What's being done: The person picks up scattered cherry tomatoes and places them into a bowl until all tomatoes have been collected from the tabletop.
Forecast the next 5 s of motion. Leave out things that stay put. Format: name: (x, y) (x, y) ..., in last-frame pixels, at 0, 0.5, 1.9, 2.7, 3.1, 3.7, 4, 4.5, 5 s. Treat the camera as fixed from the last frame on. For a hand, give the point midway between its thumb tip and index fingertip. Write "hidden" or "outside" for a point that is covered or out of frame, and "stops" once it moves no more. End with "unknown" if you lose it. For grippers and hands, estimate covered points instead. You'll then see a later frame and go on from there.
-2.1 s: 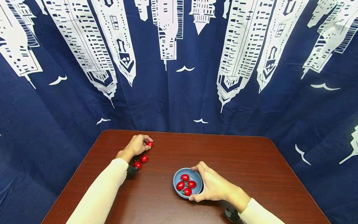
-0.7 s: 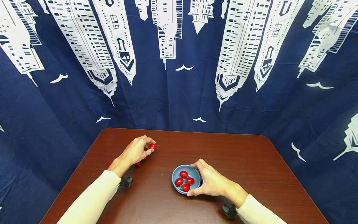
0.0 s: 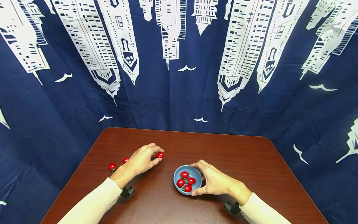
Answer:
red cherry tomato: (160, 156) (164, 162) (188, 174) (193, 179) (196, 182) (195, 186) stops
left hand: (166, 156) (169, 162) (193, 175) (199, 179) (201, 181) (197, 178) (191, 175) (178, 166) (167, 159)

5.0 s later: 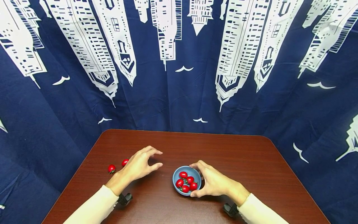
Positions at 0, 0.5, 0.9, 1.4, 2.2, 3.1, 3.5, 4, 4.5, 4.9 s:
red cherry tomato: (145, 157) (145, 157) (145, 157) (145, 157) (144, 156) (148, 155) (153, 156) (161, 159) (170, 162) (176, 164)
left hand: (166, 159) (157, 155) (154, 156) (153, 156) (150, 156) (155, 155) (160, 157) (168, 159) (176, 163) (182, 165)

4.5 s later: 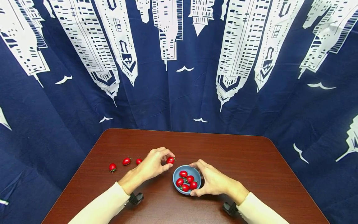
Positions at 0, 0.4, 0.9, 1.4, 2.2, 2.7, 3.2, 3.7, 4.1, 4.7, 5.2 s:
red cherry tomato: (171, 161) (177, 163) (183, 165) (186, 166) (193, 173) stops
left hand: (177, 162) (183, 164) (189, 166) (192, 168) (194, 167) (192, 167) (181, 166) (165, 163) (154, 162) (144, 161) (143, 161)

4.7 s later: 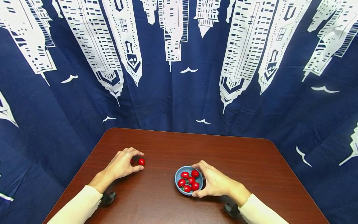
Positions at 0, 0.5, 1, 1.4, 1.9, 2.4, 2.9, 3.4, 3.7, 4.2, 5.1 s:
red cherry tomato: (142, 162) (142, 162) (141, 161) (142, 162) (143, 162) (145, 161) (150, 160) (157, 161) (161, 162) (167, 166) (181, 170)
left hand: (147, 161) (146, 161) (147, 161) (147, 162) (148, 162) (150, 161) (155, 161) (162, 162) (166, 163) (173, 167) (187, 173)

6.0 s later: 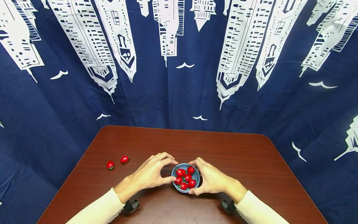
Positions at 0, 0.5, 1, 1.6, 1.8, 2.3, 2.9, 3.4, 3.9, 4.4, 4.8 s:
red cherry tomato: (125, 159) (125, 159) (125, 159) (125, 159) (125, 159) (125, 159) (124, 158) (129, 158) (137, 158) (144, 158) (149, 159)
left hand: (180, 172) (172, 170) (162, 165) (149, 159) (145, 159) (138, 159) (131, 160) (135, 159) (143, 158) (150, 159) (155, 160)

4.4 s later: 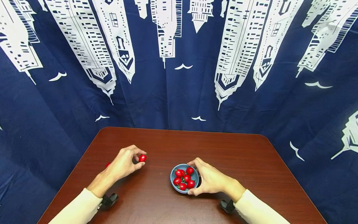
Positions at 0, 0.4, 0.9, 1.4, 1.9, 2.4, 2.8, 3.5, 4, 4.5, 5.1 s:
red cherry tomato: (143, 159) (149, 160) (158, 163) (171, 166) (182, 168) (184, 169) (185, 173) stops
left hand: (149, 159) (154, 161) (164, 164) (178, 167) (188, 170) (189, 169) (191, 167) (185, 166) (169, 165) (152, 164) (135, 163)

